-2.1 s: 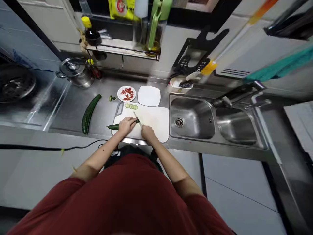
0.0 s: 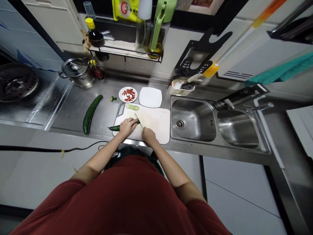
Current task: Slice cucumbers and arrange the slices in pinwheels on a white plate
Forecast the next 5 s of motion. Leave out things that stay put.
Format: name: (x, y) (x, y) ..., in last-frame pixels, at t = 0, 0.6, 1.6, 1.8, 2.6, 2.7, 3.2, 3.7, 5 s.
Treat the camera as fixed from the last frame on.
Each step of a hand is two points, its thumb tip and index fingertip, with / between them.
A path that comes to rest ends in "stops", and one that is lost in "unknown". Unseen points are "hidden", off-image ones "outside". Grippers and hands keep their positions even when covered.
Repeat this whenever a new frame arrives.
steel kitchen knife: (140, 124) (143, 129) (147, 128) (148, 129) (150, 131) (151, 131) (154, 127) stops
thin cucumber slice: hidden hidden (145, 122) (146, 121) (147, 122) (147, 122) (138, 111) (139, 108) (139, 108)
left hand: (136, 124)/(138, 120) (136, 123)/(137, 119) (135, 119)/(135, 116) (134, 118)/(134, 116) (147, 123)/(148, 120) (147, 123)/(148, 121) (138, 112)/(137, 110) (137, 109)/(137, 106) (134, 118)/(133, 117)
right hand: (145, 132)/(144, 131) (147, 135)/(146, 135) (149, 136)/(152, 131) (150, 136)/(153, 130) (152, 137)/(155, 130) (152, 137)/(155, 130) (156, 135)/(160, 130) (155, 135)/(159, 130) (158, 132)/(158, 130)

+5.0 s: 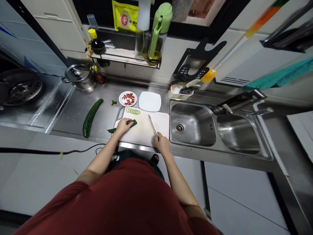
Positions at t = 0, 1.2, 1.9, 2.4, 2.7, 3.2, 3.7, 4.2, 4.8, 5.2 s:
steel kitchen knife: (155, 129) (145, 131) (142, 130) (142, 129) (142, 130) (142, 131) (141, 129) (139, 125) (139, 125) (140, 130)
left hand: (133, 122)/(133, 120) (135, 129)/(135, 122) (135, 127)/(137, 124) stops
right hand: (157, 136)/(156, 134) (147, 136)/(148, 137) (145, 134)/(146, 136) (144, 135)/(145, 136) (145, 136)/(145, 137) (145, 138)/(145, 138) (145, 136)/(144, 136) (141, 130)/(141, 131) (141, 131)/(141, 132) (143, 134)/(143, 135)

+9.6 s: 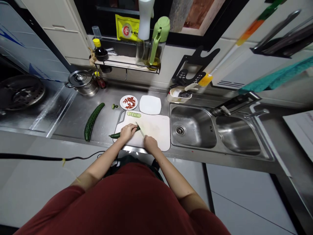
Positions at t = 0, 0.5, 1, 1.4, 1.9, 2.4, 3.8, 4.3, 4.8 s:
steel kitchen knife: (142, 133) (145, 134) (149, 132) (150, 131) (152, 134) (152, 135) (154, 134) (154, 134) (151, 132)
thin cucumber slice: hidden hidden hidden (148, 125) (147, 125) (145, 123) (141, 116) stops
left hand: (136, 128)/(138, 127) (135, 127)/(137, 125) (133, 125)/(135, 124) (131, 122)/(132, 122) (147, 127)/(147, 123) (143, 123)/(143, 123) (139, 116)/(139, 116) (132, 119)/(131, 118) (135, 130)/(133, 128)
right hand: (147, 139)/(145, 140) (148, 140)/(149, 141) (153, 137)/(153, 135) (154, 138)/(156, 133) (155, 140)/(157, 132) (157, 142)/(159, 135) (158, 142)/(161, 136) (158, 141)/(160, 135) (154, 137)/(155, 134)

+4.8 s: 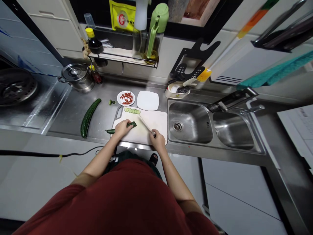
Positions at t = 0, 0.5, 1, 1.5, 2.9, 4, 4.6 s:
steel kitchen knife: (148, 128) (142, 131) (140, 129) (140, 129) (138, 125) (138, 126) (138, 128)
right hand: (151, 133)/(152, 130) (146, 135)/(146, 136) (144, 135)/(144, 136) (144, 136)/(144, 136) stops

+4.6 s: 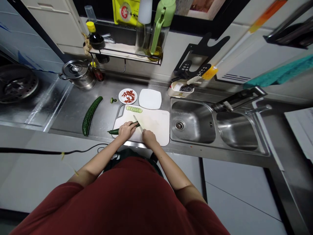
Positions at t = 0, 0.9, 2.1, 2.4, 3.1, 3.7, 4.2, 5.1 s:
steel kitchen knife: (140, 127) (139, 124) (139, 125) (142, 130) (142, 130) (143, 132) (142, 130) (148, 128)
left hand: (135, 127)/(137, 124) (135, 127)/(137, 124) (135, 127)/(137, 123) (135, 127)/(137, 123) (135, 127)/(137, 123) (135, 127)/(137, 123) (135, 127)/(136, 123) (133, 122)/(133, 119)
right hand: (144, 133)/(144, 133) (143, 131)/(142, 131) (144, 132)/(142, 132) (147, 139)/(146, 138) (147, 138)/(145, 137) (148, 140)/(147, 140) (147, 136)/(146, 137) (150, 136)/(151, 134)

